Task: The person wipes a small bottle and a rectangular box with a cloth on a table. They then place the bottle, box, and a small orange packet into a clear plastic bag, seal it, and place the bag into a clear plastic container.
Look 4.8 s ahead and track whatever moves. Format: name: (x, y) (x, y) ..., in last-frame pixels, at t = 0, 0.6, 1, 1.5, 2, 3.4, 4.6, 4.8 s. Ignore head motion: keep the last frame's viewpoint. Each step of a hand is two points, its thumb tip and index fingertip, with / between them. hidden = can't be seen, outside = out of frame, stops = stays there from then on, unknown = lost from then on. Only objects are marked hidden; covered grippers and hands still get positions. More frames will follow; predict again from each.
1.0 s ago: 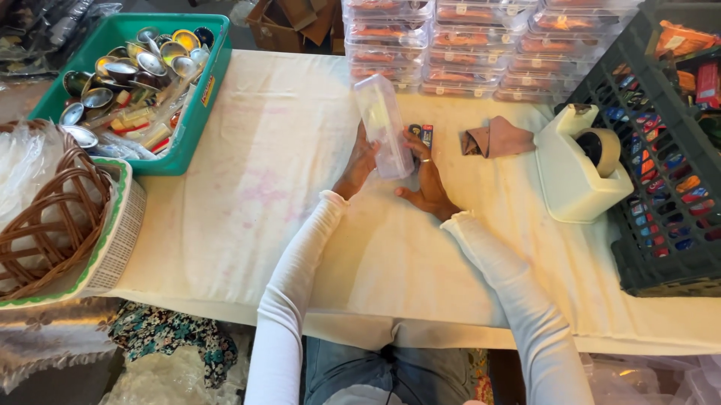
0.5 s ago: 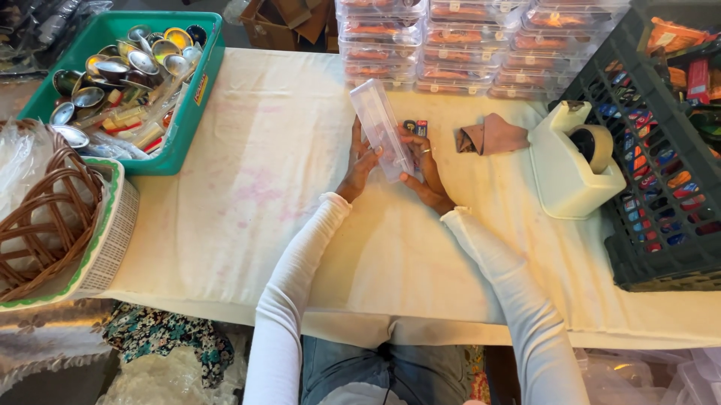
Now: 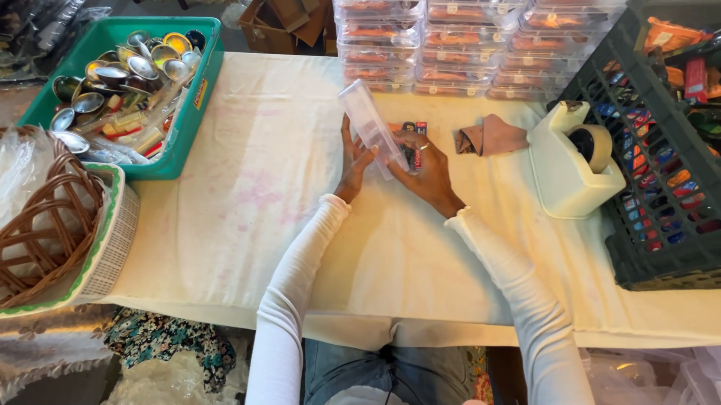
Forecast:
clear plastic hinged container: (374, 128) (354, 120) (346, 111) (365, 134) (364, 136) (388, 149) (386, 158) (386, 158)
clear plastic bag with bottle, box and orange packet: (410, 139) (410, 139) (410, 139) (399, 141) (420, 136) (470, 97) (391, 156) (390, 157)
left hand: (373, 149)/(346, 113) (311, 128)/(346, 105) (301, 133)/(320, 111) (316, 146)/(323, 113) (325, 151)/(332, 141) (349, 139)/(336, 123) (384, 167)/(381, 144) (381, 173)/(381, 146)
right hand: (388, 164)/(399, 138) (423, 140)/(435, 138) (410, 153)/(424, 140) (405, 171)/(393, 160) (459, 139)/(454, 133) (491, 101)/(493, 101) (421, 152)/(422, 155) (417, 159)/(420, 162)

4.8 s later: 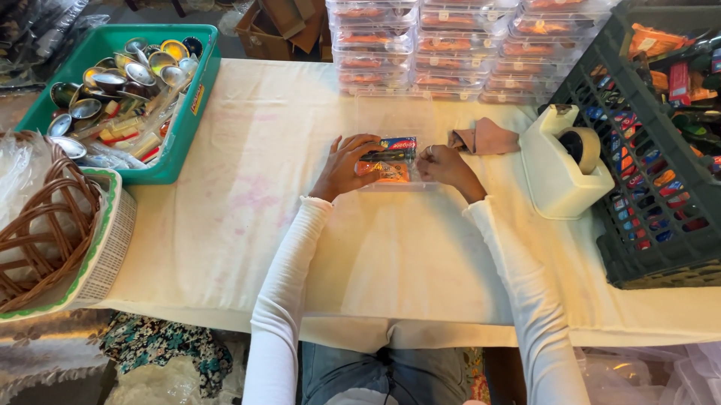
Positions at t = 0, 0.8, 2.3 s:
right hand: (416, 162)/(419, 166) (403, 179)/(398, 155) (407, 164)/(420, 145)

